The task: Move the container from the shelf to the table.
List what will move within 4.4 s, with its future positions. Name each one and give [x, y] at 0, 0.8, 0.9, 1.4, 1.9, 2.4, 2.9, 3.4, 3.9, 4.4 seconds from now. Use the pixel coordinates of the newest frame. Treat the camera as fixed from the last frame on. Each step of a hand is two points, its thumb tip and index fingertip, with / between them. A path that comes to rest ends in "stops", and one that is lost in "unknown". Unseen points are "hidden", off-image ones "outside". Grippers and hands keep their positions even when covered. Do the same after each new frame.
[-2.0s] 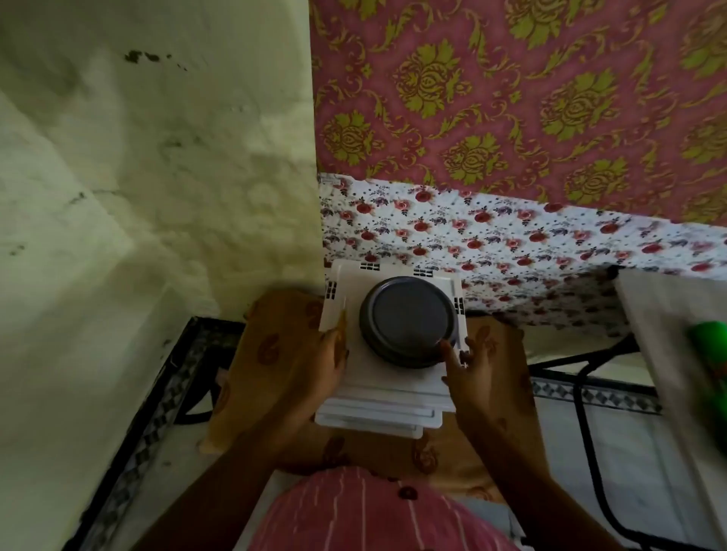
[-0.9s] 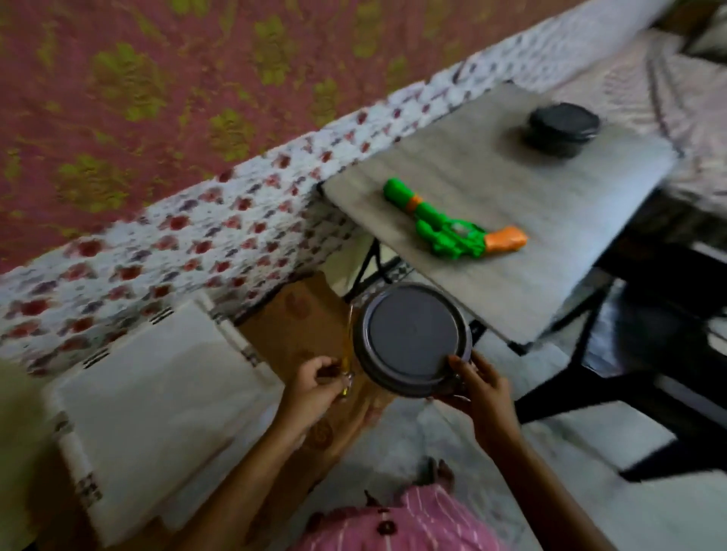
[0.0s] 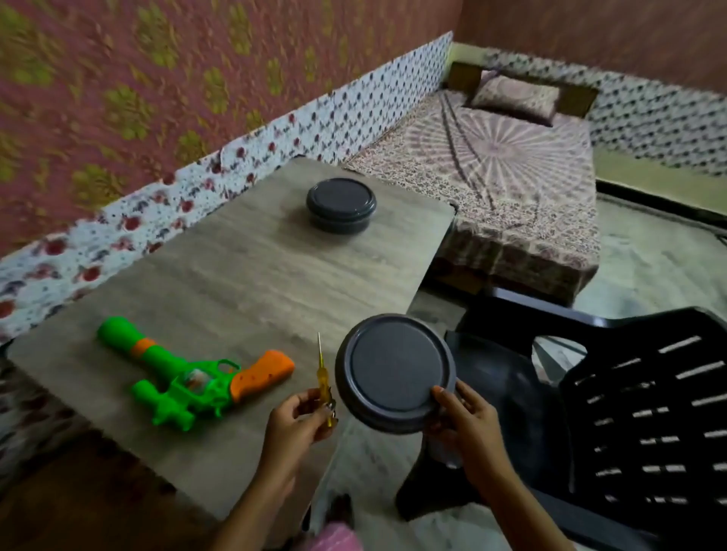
small round dark grey lidded container: [395, 373] [323, 266] [321, 260] [324, 279] [332, 253] [334, 260] [334, 260] [327, 258] [259, 237] [259, 234]
yellow screwdriver: [325, 383] [277, 307] [278, 301] [304, 324] [298, 295] [291, 291] [295, 292] [297, 291] stops
left hand: [327, 408]/[328, 396] [291, 306]/[285, 297] [294, 300]/[288, 288] [322, 312]/[310, 310] [329, 282]/[313, 285] [325, 296]/[315, 289] [333, 291]/[321, 287] [334, 291]/[326, 290] [334, 282]/[311, 273] [337, 283]/[315, 274]
right hand: [433, 392]/[432, 376] [350, 256]/[347, 251] [347, 246]/[343, 241] [345, 265]/[336, 260] [362, 241]/[344, 224] [369, 258]/[351, 244] [367, 266]/[355, 253] [358, 265]/[350, 253] [284, 239]/[277, 233] [296, 252]/[280, 235]

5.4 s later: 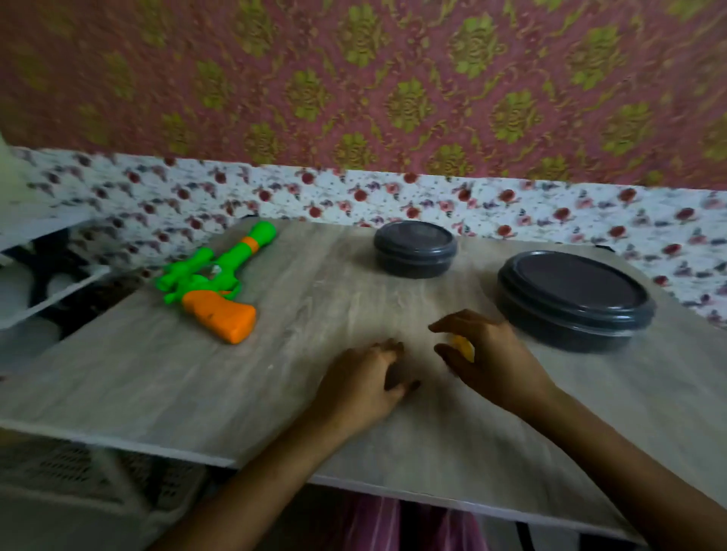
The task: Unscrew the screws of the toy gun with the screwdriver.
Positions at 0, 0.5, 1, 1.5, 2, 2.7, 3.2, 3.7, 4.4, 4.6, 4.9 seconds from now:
yellow screwdriver: [462, 347] [464, 348] [464, 348] [464, 348] [449, 346] [381, 279] [383, 284] [376, 286] [379, 286] [381, 286] [369, 281]
green and orange toy gun: [212, 277] [215, 277] [255, 287] [325, 271] [324, 262] [330, 259] stops
left hand: [417, 372]/[408, 332] [220, 357]/[204, 334] [249, 308]/[262, 303] [312, 274]/[330, 281] [316, 263]/[325, 264] [323, 264]/[344, 272] [322, 262]/[332, 261] [320, 263]/[326, 259] [317, 263]/[325, 265] [319, 264]/[324, 262] [319, 266]/[321, 260]
right hand: [433, 347]/[423, 323] [244, 336]/[251, 314] [270, 347]/[280, 310] [357, 330]/[355, 307] [427, 332]/[430, 306] [391, 279]/[392, 265] [394, 276]/[394, 265] [389, 280]/[391, 266] [391, 281]/[392, 268] [392, 282]/[395, 268] [383, 271]/[388, 254]

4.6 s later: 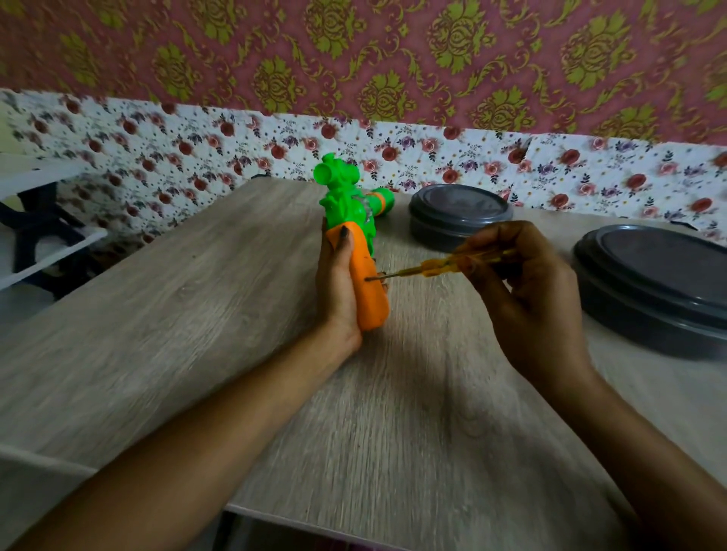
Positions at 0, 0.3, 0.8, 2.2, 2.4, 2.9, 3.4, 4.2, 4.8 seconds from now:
yellow screwdriver: [444, 265] [438, 258] [404, 230] [402, 235] [404, 238] [405, 239] [406, 239] [404, 241] [400, 239]
right hand: [458, 260]/[467, 240] [462, 244]/[466, 219] [403, 186]/[415, 155] [425, 199]/[429, 160] [418, 200]/[430, 176] [426, 205]/[433, 177] [430, 209]/[434, 173] [433, 211]/[438, 173] [412, 212]/[425, 175]

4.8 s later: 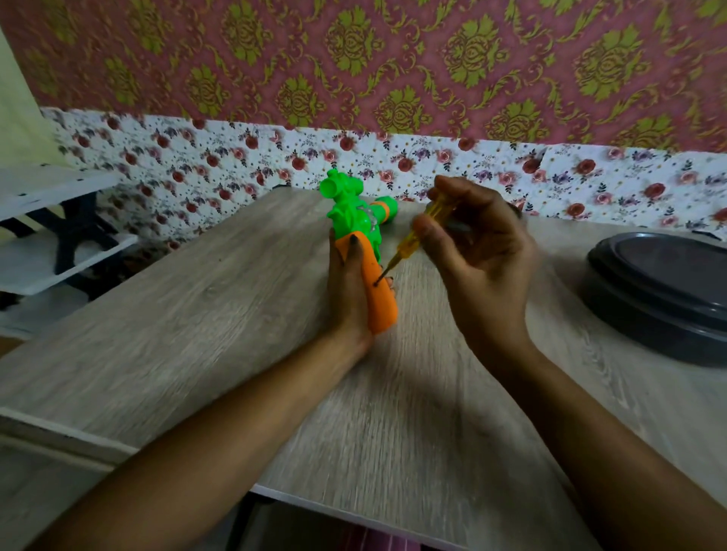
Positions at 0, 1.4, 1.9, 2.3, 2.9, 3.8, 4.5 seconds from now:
left hand: [366, 231]/[360, 231] [352, 241]/[355, 235] [357, 237]/[359, 234] stops
right hand: [425, 214]/[437, 180] [440, 215]/[446, 184] [443, 214]/[453, 171] [448, 210]/[453, 182] [442, 207]/[450, 170] [435, 204]/[440, 173] [418, 213]/[438, 185]

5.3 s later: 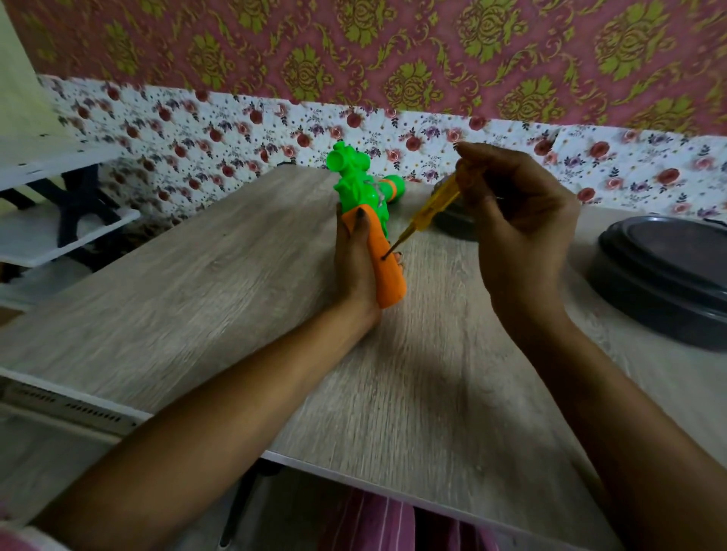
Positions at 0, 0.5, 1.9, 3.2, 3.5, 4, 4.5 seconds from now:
right hand: [457, 174]/[462, 139] [442, 176]/[454, 151] [446, 176]/[459, 154] [455, 180]/[455, 141] [446, 181]/[460, 141] [453, 177]/[460, 140] [451, 190]/[478, 153]

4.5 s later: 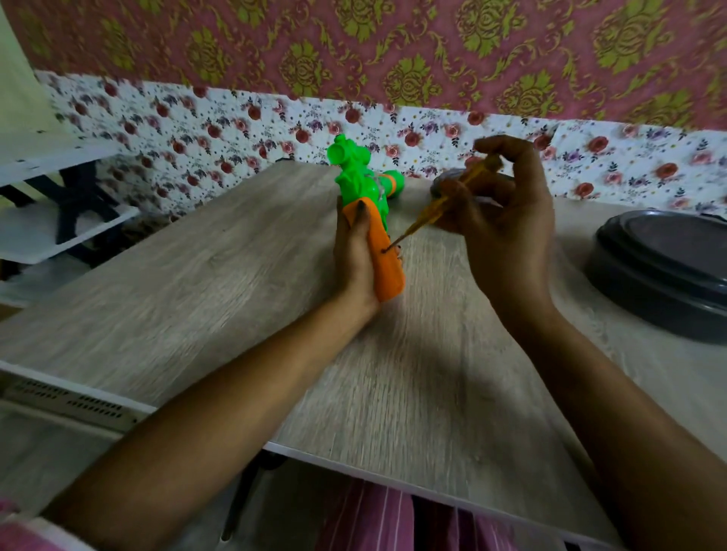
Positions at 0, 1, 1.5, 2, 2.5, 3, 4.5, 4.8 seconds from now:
yellow screwdriver: [440, 208] [428, 204] [427, 206] [420, 208] [423, 245] [424, 244] [428, 250] [436, 249]
green and orange toy gun: [366, 199] [342, 155] [345, 160] [335, 166] [360, 170] [376, 188] [379, 194] [380, 194]
left hand: [368, 204]/[367, 205] [329, 173]/[335, 162] [336, 178]/[336, 163] [332, 183]/[321, 166] [360, 181]/[338, 154] [372, 201]/[368, 180] [378, 203]/[380, 187] [377, 206]/[376, 189]
right hand: [450, 183]/[476, 146] [447, 192]/[470, 172] [439, 198]/[465, 174] [449, 192]/[436, 172] [423, 238]/[412, 247] [421, 241]/[413, 235] [425, 240]/[424, 238] [431, 249]/[423, 242]

